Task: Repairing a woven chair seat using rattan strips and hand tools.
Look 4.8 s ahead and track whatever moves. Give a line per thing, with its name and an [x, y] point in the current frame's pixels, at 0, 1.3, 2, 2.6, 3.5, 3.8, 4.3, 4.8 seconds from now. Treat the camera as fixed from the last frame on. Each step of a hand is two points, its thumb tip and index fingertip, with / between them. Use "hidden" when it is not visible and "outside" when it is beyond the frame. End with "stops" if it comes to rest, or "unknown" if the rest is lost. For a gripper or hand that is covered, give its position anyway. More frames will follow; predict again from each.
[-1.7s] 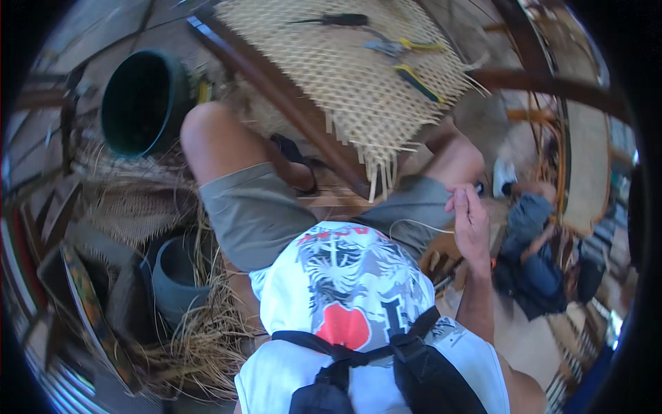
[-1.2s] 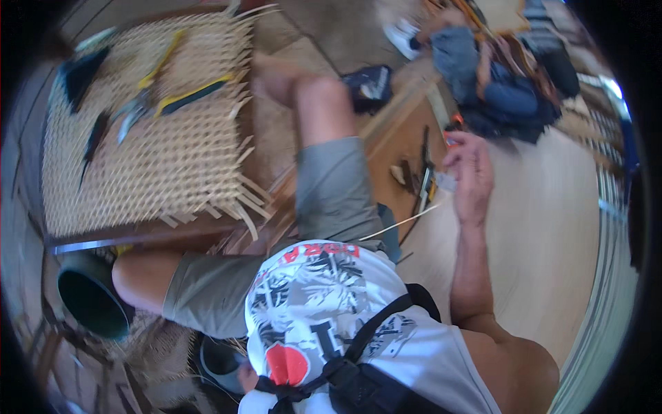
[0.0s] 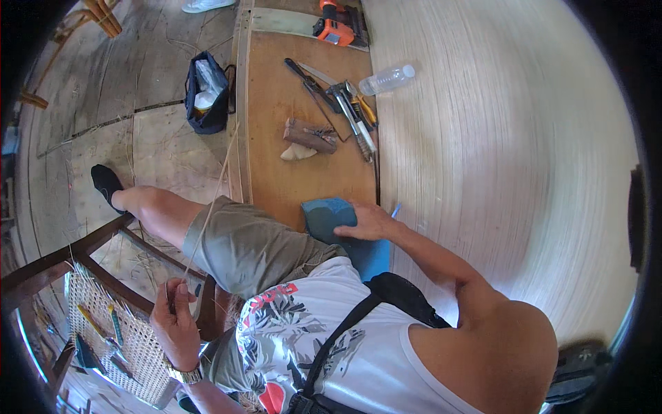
thin rattan strip: [212, 207] [281, 208] [223, 225] [203, 227] [173, 253] [193, 264] [191, 266] [189, 268]
flat pointed metal weaving tool: [173, 296] [217, 222] [173, 270] [163, 286] [151, 369] [113, 333] [98, 373] [123, 375]
yellow and black screwdriver: hidden hidden [99, 360] [99, 360] [99, 360] [99, 360] [110, 376] [192, 311]
left hand: [181, 287]/[183, 285] [244, 212]/[248, 213] [176, 247]/[182, 240] [151, 267]/[155, 261] [149, 354]/[143, 360] [120, 323]/[107, 328] [107, 369]/[108, 374] [243, 338]/[224, 331]
right hand: [338, 228]/[345, 205] [319, 203]/[320, 208] [279, 202]/[283, 200] [279, 182]/[283, 178] [174, 246]/[175, 243] [196, 256]/[196, 253] [198, 245]/[198, 243] [182, 302]/[188, 303]

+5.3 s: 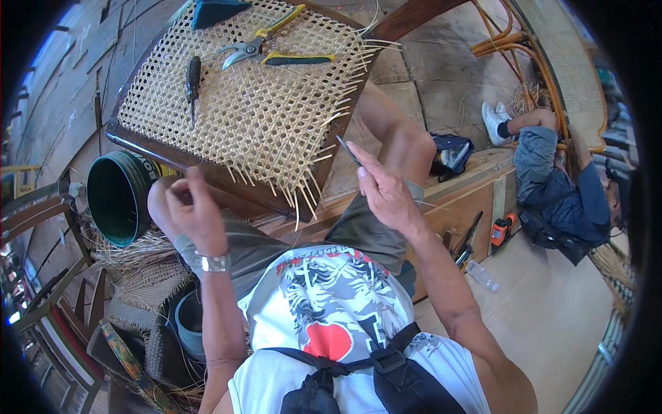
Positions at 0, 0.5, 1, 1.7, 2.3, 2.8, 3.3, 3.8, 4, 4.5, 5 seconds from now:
thin rattan strip: [425, 204] hidden hidden hidden [420, 165] hidden hidden hidden hidden hidden [447, 260]
flat pointed metal weaving tool: [216, 130] [241, 192] [199, 213] [287, 178] [314, 161] [335, 149] [309, 158] [328, 178] [345, 190] [365, 210] [424, 215]
yellow and black screwdriver: [352, 154] [332, 147] [353, 146] [338, 137] [245, 55] stops
long steel knife: [471, 233] [471, 233] [471, 233] [471, 233] [471, 233] [471, 233] [471, 233] [471, 228] [467, 226] [487, 235] [446, 240]
left hand: [207, 172]/[203, 176] [248, 182]/[235, 188] [222, 196]/[216, 199] [290, 189]/[277, 166] [246, 102]/[244, 97] [344, 158]/[340, 148] [323, 168]/[318, 164] [340, 187]/[336, 183] [355, 198]/[353, 192] [374, 218]/[369, 213] [442, 227]/[437, 221]
right hand: [364, 174]/[355, 149] [358, 168]/[339, 146] [365, 163]/[350, 152] [337, 154]/[332, 156] [345, 209]/[350, 203] [433, 283]/[432, 287] [444, 272]/[444, 275] [461, 230]/[465, 229] [459, 230]/[463, 229] [485, 229]/[489, 228] [443, 256]/[442, 250]

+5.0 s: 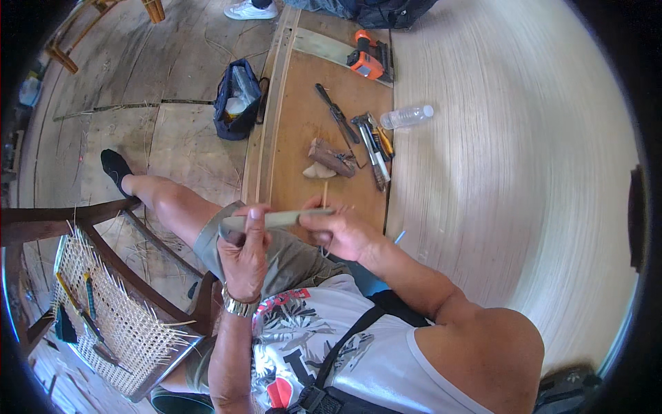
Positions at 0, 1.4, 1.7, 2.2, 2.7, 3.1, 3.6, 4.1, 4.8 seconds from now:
thin rattan strip: [325, 199] hidden hidden hidden [287, 288] [282, 288] [267, 307] [269, 295] [272, 292]
flat pointed metal weaving tool: [232, 237] [169, 386] [126, 378] [105, 334] [89, 325] [96, 322] [96, 314] [96, 323] [95, 316]
long steel knife: [274, 219] [169, 355] [126, 355] [116, 320] [103, 317] [109, 319] [110, 313] [110, 321] [109, 314]
steel-handled hammer: [371, 151] [376, 144] [414, 80] [181, 291] [171, 300] [172, 299] [171, 317] [173, 307] [180, 297]
left hand: [258, 215]/[259, 204] [163, 368]/[163, 354] [124, 367]/[124, 354] [108, 330]/[111, 321] [96, 323]/[103, 318] [101, 323]/[105, 318] [98, 313]/[104, 312] [104, 323]/[107, 321] [99, 318]/[102, 313]
right hand: [312, 207]/[308, 200] [383, 134]/[383, 123] [460, 88]/[456, 82] [218, 284]/[210, 282] [196, 301]/[191, 297] [199, 298]/[192, 294] [198, 331]/[198, 327] [201, 321]/[195, 313] [200, 303]/[203, 301]

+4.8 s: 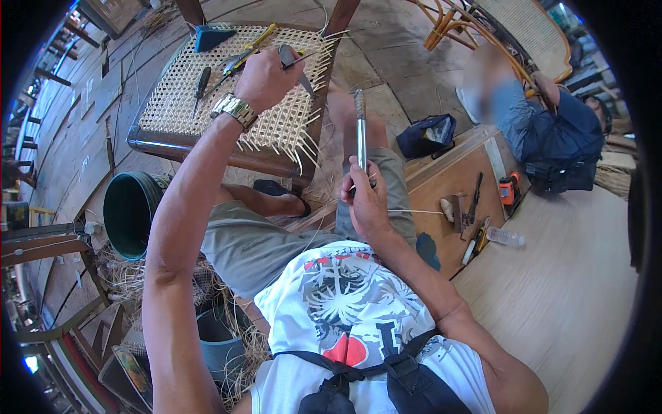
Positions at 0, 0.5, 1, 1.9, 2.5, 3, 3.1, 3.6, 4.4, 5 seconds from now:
thin rattan strip: [405, 211] [394, 210] [404, 211] [404, 210] [394, 212] [391, 211] [398, 209] [398, 210] [409, 204] [415, 186]
flat pointed metal weaving tool: [296, 60] [304, 69] [292, 72] [287, 82] [289, 83] [292, 85] [286, 85] [282, 92] [265, 78] [254, 84]
long steel knife: [301, 76] [307, 76] [300, 82] [293, 91] [293, 90] [292, 92] [288, 93] [287, 99] [279, 81] [273, 81]
steel-handled hammer: [361, 139] [327, 140] [353, 138] [358, 141] [336, 145] [321, 147] [340, 146] [355, 143] [357, 130] [366, 126]
left hand: [303, 63]/[293, 69] [311, 69]/[303, 66] [303, 73]/[295, 72] [294, 82]/[289, 82] [297, 84]/[288, 81] [297, 84]/[291, 81] [293, 86]/[287, 83] [287, 92]/[282, 90] [275, 75]/[272, 78] [267, 79]/[266, 82]
right hand: [356, 161]/[349, 166] [330, 168]/[326, 164] [343, 170]/[340, 163] [350, 175]/[347, 166] [327, 183]/[324, 174] [322, 184]/[320, 178] [334, 181]/[331, 174] [342, 174]/[339, 169] [352, 160]/[348, 158] [372, 182]/[370, 172]

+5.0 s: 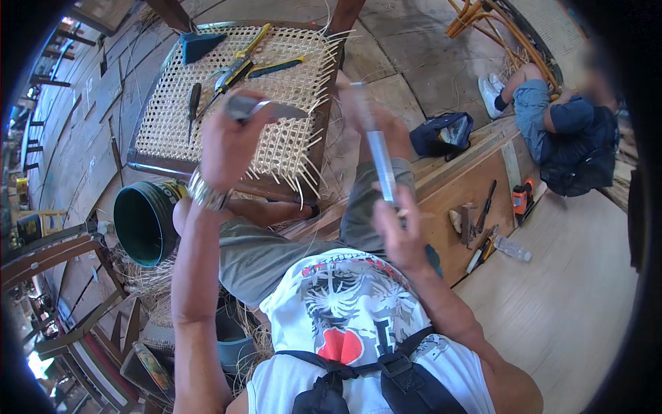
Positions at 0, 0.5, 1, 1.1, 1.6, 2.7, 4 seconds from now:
thin rattan strip: [426, 215] hidden hidden hidden [357, 185] [337, 122] [377, 71]
flat pointed metal weaving tool: [251, 110] [445, 209] [456, 212] [458, 212] [308, 192] [295, 161] [297, 138]
long steel knife: [271, 109] [465, 232] [449, 231] stops
steel-handled hammer: [379, 155] [477, 241] [466, 242] stops
left hand: [265, 103]/[264, 105] [451, 219]/[440, 225] [450, 228]/[439, 224] [465, 222]/[454, 217] [336, 186]/[342, 186] [295, 166]/[300, 173] [299, 132]/[291, 140]
right hand: [382, 209]/[380, 196] [457, 271]/[467, 264] [481, 267]/[480, 265] [484, 247]/[485, 242] [365, 190]/[358, 172] [351, 113]/[351, 114] [327, 108]/[326, 106]

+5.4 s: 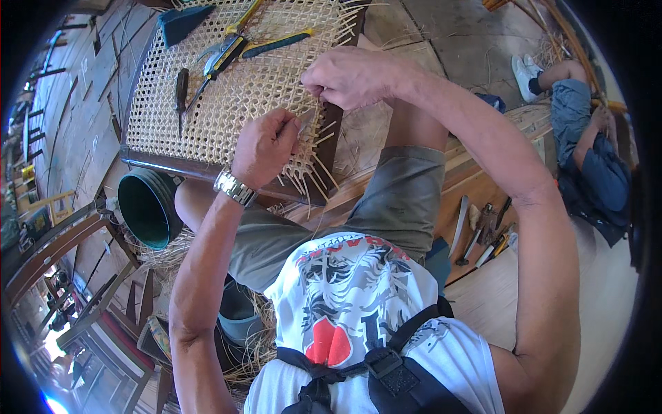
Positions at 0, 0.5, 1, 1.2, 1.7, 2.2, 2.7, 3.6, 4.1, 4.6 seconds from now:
thin rattan strip: [388, 48] [383, 40] [403, 48] [403, 48] [401, 47] [401, 49] [400, 51] [383, 45] [386, 51] [376, 39]
flat pointed metal weaving tool: [298, 128] [300, 127] [298, 166] [302, 158] [316, 158] [326, 147] [317, 156] [302, 148] [276, 159] [279, 178]
left hand: [297, 122]/[295, 128] [294, 124]/[294, 132] [306, 131]/[297, 146] [309, 129]/[305, 144] [315, 126]/[317, 142] [317, 119]/[320, 130] [311, 120]/[311, 130] [307, 118]/[310, 125] [307, 110]/[302, 122] [308, 123]/[298, 145]
right hand: [328, 95]/[324, 92] [330, 99]/[318, 99] [322, 94]/[315, 94] [320, 94]/[315, 93] [312, 97]/[309, 93] [318, 98]/[309, 96] [317, 97]/[306, 97] [314, 95]/[311, 93] [313, 99]/[298, 98] [314, 99]/[309, 95]

